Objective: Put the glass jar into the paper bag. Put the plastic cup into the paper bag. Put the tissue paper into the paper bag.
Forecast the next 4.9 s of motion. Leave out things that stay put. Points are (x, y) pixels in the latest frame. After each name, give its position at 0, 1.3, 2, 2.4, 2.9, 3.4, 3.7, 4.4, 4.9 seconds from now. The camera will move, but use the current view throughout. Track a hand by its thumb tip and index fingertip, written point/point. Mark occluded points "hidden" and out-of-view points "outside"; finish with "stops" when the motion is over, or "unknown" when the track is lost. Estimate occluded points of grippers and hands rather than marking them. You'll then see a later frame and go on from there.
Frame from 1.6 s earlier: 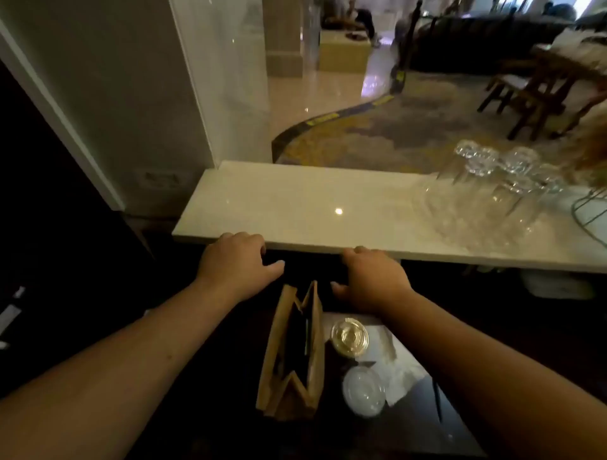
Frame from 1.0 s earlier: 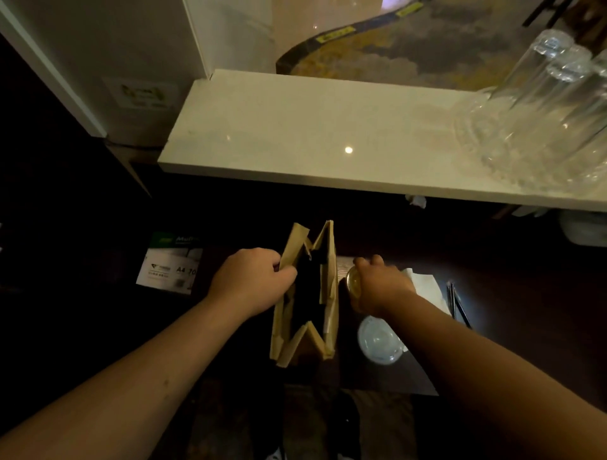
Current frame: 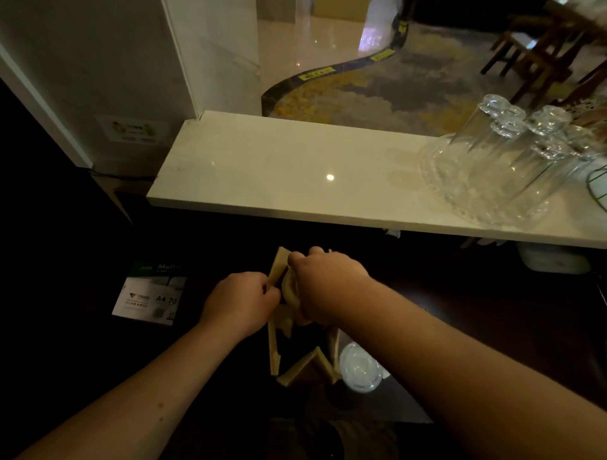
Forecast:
small amber glass jar: (294, 289) hidden (297, 306) stops
clear lidded plastic cup: (360, 367) hidden (350, 367) (367, 336) (302, 302) (300, 318) (299, 327) (298, 345) (298, 345)
white tissue paper: (384, 373) (384, 373) (384, 373) (384, 373) (384, 373) (384, 373) (384, 373) (384, 373) (387, 324)
left hand: (273, 285)/(262, 304) (274, 292)/(262, 307) (276, 294)/(265, 311) (275, 294)/(266, 312) (277, 293)/(265, 312) (271, 293)/(259, 311) (273, 297)/(262, 315) (274, 295)/(260, 313) (283, 294)/(268, 312)
right hand: (302, 310)/(293, 257) (287, 309)/(287, 278) (351, 387)/(352, 339) (364, 371)/(365, 307) (305, 333)/(299, 272) (291, 365)/(284, 337) (291, 346)/(289, 318) (318, 292)/(323, 290) (373, 341)/(377, 319)

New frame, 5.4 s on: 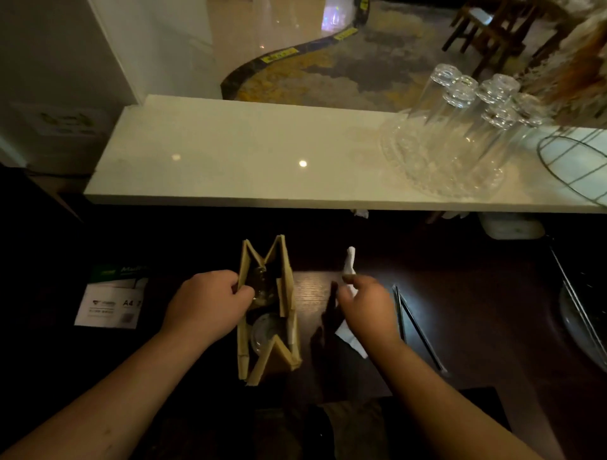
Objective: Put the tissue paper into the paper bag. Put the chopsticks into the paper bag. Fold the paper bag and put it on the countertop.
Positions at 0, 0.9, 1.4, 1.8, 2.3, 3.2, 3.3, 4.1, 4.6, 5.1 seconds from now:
brown paper bag: (268, 311) (276, 306) (280, 307) (267, 312) (282, 311) (268, 319) (269, 312) (256, 308) (262, 307) (257, 307)
white tissue paper: (351, 304) (282, 278) (297, 272) (259, 305) stops
pair of black chopsticks: (411, 324) (411, 324) (411, 324) (411, 324) (410, 320) (245, 248) (248, 262) (253, 312) (253, 312) hidden
left hand: (246, 284)/(230, 304) (241, 280)/(226, 299) (242, 281)/(230, 300) (240, 283)/(221, 302) (261, 280)/(244, 299) (239, 278)/(228, 299) (236, 279)/(223, 299) (215, 313)/(212, 313) (222, 261)/(223, 249) (232, 265)/(231, 248)
right hand: (345, 287)/(343, 280) (263, 325)/(260, 320) (261, 305)/(260, 306) (297, 287)/(297, 285) (407, 339)/(420, 333) (244, 248)/(247, 264) (246, 289)/(248, 292) (285, 264)/(289, 254) (288, 278)/(308, 257) (284, 267)/(287, 255)

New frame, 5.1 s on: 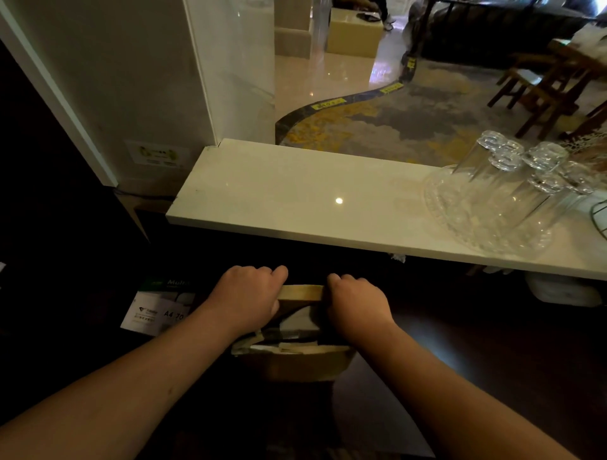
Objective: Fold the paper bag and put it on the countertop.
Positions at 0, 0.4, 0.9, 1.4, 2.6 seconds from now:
brown paper bag: (297, 334) (303, 342) (301, 349) (304, 333) (349, 160)
left hand: (280, 291)/(281, 276) (269, 325)/(274, 299) (276, 321)/(264, 316) (265, 298)/(259, 301) (315, 105)/(305, 108)
right hand: (326, 299)/(329, 288) (332, 307)/(329, 303) (344, 331)/(346, 332) (357, 310)/(355, 315) (413, 122)/(408, 127)

